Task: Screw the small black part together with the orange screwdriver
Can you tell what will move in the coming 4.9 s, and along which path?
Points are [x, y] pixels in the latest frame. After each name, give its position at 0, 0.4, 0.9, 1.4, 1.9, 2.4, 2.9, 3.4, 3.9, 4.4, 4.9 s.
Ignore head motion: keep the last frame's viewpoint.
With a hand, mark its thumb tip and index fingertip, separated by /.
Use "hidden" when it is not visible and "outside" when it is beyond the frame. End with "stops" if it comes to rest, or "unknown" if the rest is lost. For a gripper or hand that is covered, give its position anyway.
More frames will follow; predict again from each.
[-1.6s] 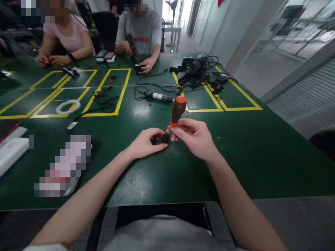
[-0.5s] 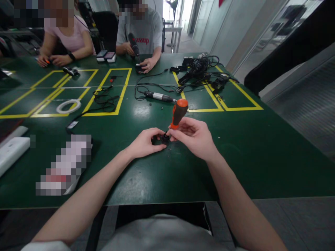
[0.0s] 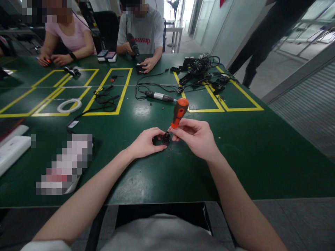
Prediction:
left hand: [166, 147]/[167, 140] [166, 147]/[166, 141] [168, 146]/[168, 141] [167, 147]/[168, 139] [167, 147]/[168, 140] [167, 147]/[168, 140] [167, 147]/[168, 140] [168, 144]/[170, 126] [168, 142]/[169, 137] [166, 143]/[170, 127] [167, 145]/[167, 137]

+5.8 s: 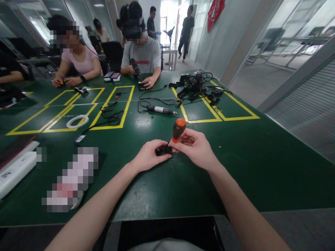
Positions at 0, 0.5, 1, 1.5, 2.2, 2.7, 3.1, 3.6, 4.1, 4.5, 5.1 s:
orange and black screwdriver: [177, 132] [178, 130] [181, 129] [178, 128] [176, 134] [175, 135] [176, 134] [179, 128] [180, 126] [176, 128] [178, 127]

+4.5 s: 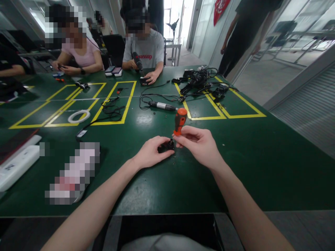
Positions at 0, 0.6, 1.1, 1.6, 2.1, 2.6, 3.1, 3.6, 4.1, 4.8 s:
orange and black screwdriver: [179, 124] [182, 123] [181, 121] [182, 121] [185, 125] [186, 123] [183, 125] [186, 122] [180, 123] [178, 122]

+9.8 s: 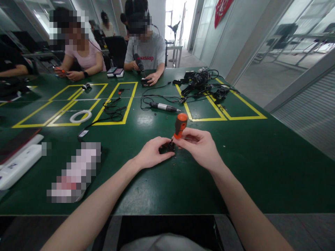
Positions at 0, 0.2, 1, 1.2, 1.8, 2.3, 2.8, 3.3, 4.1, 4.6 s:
orange and black screwdriver: [180, 128] [182, 124] [183, 127] [181, 129] [181, 126] [181, 127] [181, 126] [183, 125] [181, 123] [184, 123]

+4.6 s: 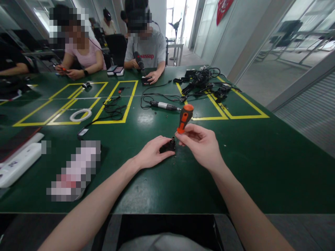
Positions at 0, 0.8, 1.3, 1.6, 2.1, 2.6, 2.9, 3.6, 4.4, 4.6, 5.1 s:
orange and black screwdriver: [184, 121] [186, 117] [186, 119] [187, 118] [185, 117] [190, 119] [192, 116] [188, 118] [182, 124] stops
right hand: [171, 136]/[177, 136] [176, 131]/[176, 133] [174, 134]/[178, 134] [176, 132]/[178, 131] [175, 132]/[177, 131] [175, 134]/[180, 129] [177, 131]/[184, 128] [175, 133]/[179, 128] [170, 139]/[175, 137] [171, 137]/[172, 136] [172, 135]/[174, 139]

